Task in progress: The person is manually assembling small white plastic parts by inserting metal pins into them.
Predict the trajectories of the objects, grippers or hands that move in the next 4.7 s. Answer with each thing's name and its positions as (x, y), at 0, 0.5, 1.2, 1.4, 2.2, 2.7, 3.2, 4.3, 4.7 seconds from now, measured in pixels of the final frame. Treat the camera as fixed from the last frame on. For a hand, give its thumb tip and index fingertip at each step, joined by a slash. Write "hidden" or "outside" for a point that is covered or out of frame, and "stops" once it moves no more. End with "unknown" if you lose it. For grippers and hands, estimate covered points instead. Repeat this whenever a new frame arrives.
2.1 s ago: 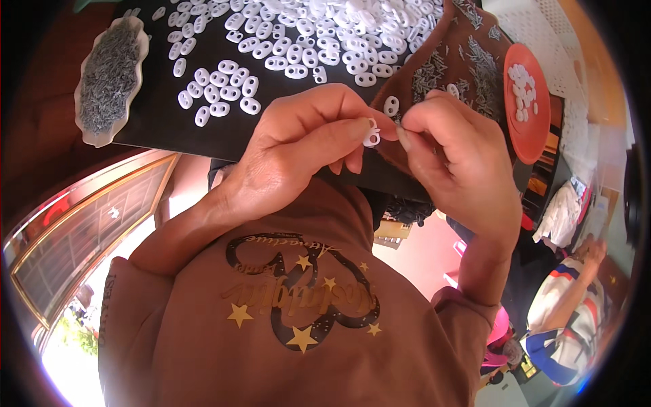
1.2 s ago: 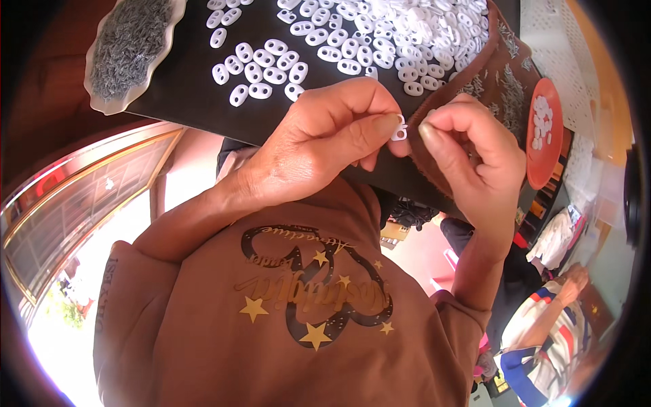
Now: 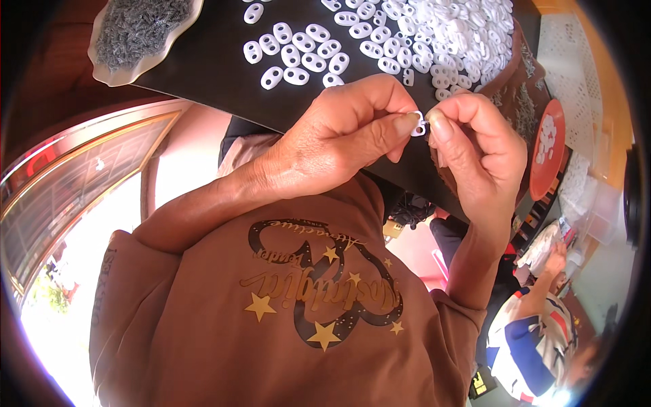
small white plastic insert: (418, 124) (409, 121) (408, 136) (411, 142) (377, 146) (360, 133) (391, 138) (405, 125) (405, 121)
small metal spring pin: (425, 122) (425, 130) (424, 140) (424, 143) (389, 145) (373, 130) (404, 136) (412, 124) hidden
white oval two-hole plastic shell: (390, 65) (390, 65) (390, 65) (390, 65) (385, 70) (394, 85) (419, 131) (422, 121) (416, 118)
left hand: (419, 125)/(411, 132) (406, 120)/(402, 130) (402, 136)/(399, 143) (401, 145)/(399, 149) (368, 147)/(367, 151) (352, 138)/(350, 145) (386, 138)/(384, 146) (402, 125)/(395, 135) (401, 118)/(394, 131)
right hand: (433, 120)/(435, 120) (418, 115)/(424, 119) (416, 125)/(423, 141) (432, 128)/(435, 139) (397, 76)/(402, 64) (395, 81)/(405, 86) (425, 114)/(425, 128) (427, 104)/(429, 122) (420, 101)/(423, 121)

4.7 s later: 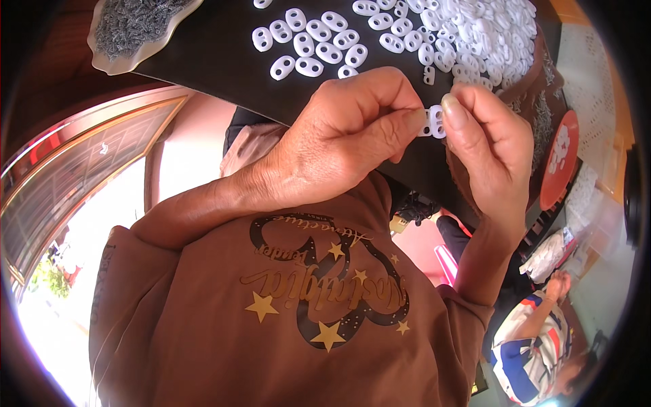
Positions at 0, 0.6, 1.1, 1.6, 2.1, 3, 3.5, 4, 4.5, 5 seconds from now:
white oval two-hole plastic shell: (437, 121) (441, 120) (432, 129) (431, 145) (432, 148) (421, 161) (444, 165) hidden hidden hidden
small white plastic insert: (429, 74) (429, 74) (429, 74) (429, 74) (429, 74) (429, 74) (429, 74) (429, 74) (417, 69) (418, 122)
left hand: (422, 121)/(413, 133) (421, 117)/(420, 134) (416, 118)/(414, 141) (422, 125)/(416, 153) (422, 130)/(406, 157) (410, 140)/(402, 162) (432, 151)/(417, 170) (417, 169)/(395, 172) (398, 160)/(375, 164) (407, 130)/(400, 132)
right hand: (443, 103)/(443, 124) (424, 125)/(443, 104) (419, 138)/(432, 103) (404, 138)/(421, 120) (401, 143)/(420, 137) (412, 151)/(419, 142) (458, 158)/(455, 163) (547, 155)/(543, 153) (418, 80)/(435, 83) (426, 119)/(424, 126)

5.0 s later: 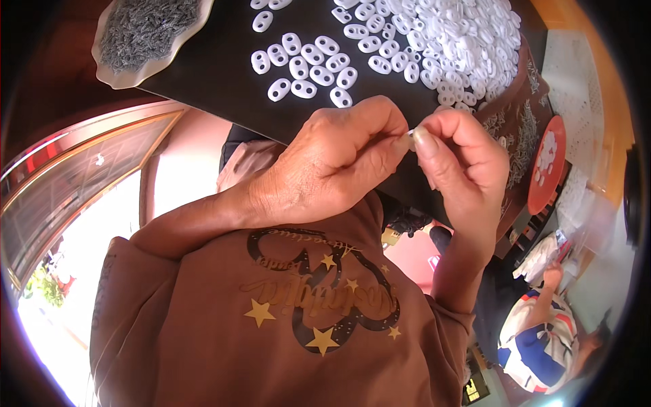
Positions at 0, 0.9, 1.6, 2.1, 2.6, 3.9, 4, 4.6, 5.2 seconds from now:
small white plastic insert: (412, 136) (411, 148) (411, 154) (425, 169) (434, 170) (431, 170) (431, 171) (433, 163) (456, 146)
left hand: (402, 144)/(396, 146) (401, 152)/(395, 151) (396, 156)/(400, 157) (410, 169)/(410, 169) (422, 166)/(417, 174) (425, 166)/(418, 176) (426, 167)/(418, 177) (429, 157)/(419, 166) (450, 144)/(442, 154)
right hand: (419, 134)/(417, 140) (491, 116)/(493, 111) (496, 176)/(498, 173) (486, 171)/(489, 171) (486, 185)/(493, 184) (448, 157)/(452, 173) (447, 157)/(452, 173) (438, 152)/(445, 168) (459, 145)/(461, 149)

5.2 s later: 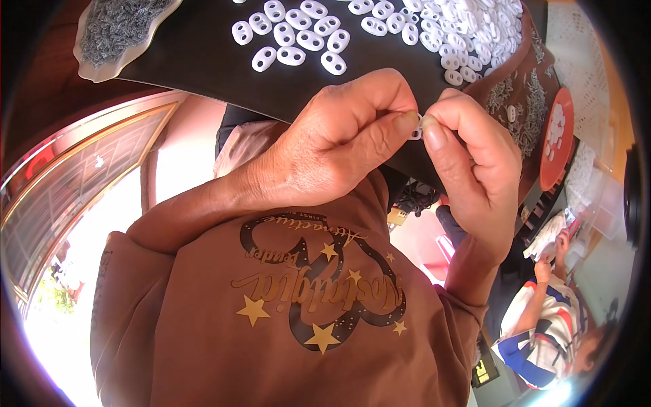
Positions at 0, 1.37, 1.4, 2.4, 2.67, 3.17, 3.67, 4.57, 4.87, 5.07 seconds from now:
small white plastic insert: (417, 127) (363, 118) (362, 118) (359, 112) (368, 120) (369, 124) (361, 128) (348, 130) (350, 125) (355, 124)
white oval two-hole plastic shell: (410, 34) (410, 34) (395, 44) (429, 92) (426, 106) (421, 112) (414, 112) (401, 114) (402, 108) (405, 108)
left hand: (413, 124)/(407, 137) (353, 124)/(355, 129) (352, 124)/(354, 129) (346, 111)/(352, 124) (356, 116)/(358, 132) (362, 123)/(362, 134) (353, 128)/(354, 138) (338, 127)/(340, 143) (340, 122)/(345, 139) (346, 118)/(351, 137)
right hand: (429, 125)/(432, 130) (392, 51)/(392, 39) (391, 50)/(390, 38) (416, 79)/(410, 97) (415, 98)/(411, 116) (411, 111)/(406, 124) (397, 113)/(394, 126) (370, 117)/(372, 133) (368, 117)/(373, 124) (353, 128)/(361, 101)

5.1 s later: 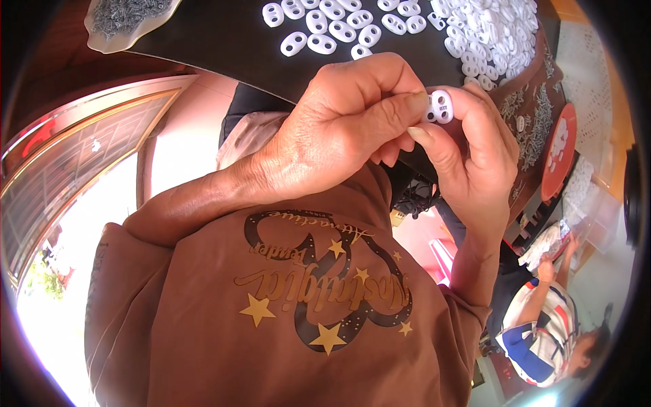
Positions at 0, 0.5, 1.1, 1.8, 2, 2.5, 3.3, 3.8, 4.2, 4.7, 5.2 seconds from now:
white oval two-hole plastic shell: (441, 107) (440, 119) (436, 121) (434, 121) (437, 125) (486, 134) (533, 148) hidden hidden hidden hidden
left hand: (424, 101)/(420, 121) (436, 103)/(424, 129) (427, 101)/(424, 128) (429, 107)/(424, 128) (429, 113)/(422, 132) (385, 146)/(417, 123) (461, 147)/(442, 155) (445, 144)/(426, 148) (440, 150)/(422, 152) (440, 145)/(425, 147) (439, 136)/(424, 144)
right hand: (422, 113)/(435, 89) (423, 125)/(428, 92) (404, 117)/(428, 95) (399, 124)/(428, 102) (406, 128)/(432, 121) (413, 134)/(430, 132) (538, 148)/(532, 157) (521, 121)/(518, 115) (481, 97)/(484, 87) (483, 112)/(490, 104) (460, 96)/(475, 98)

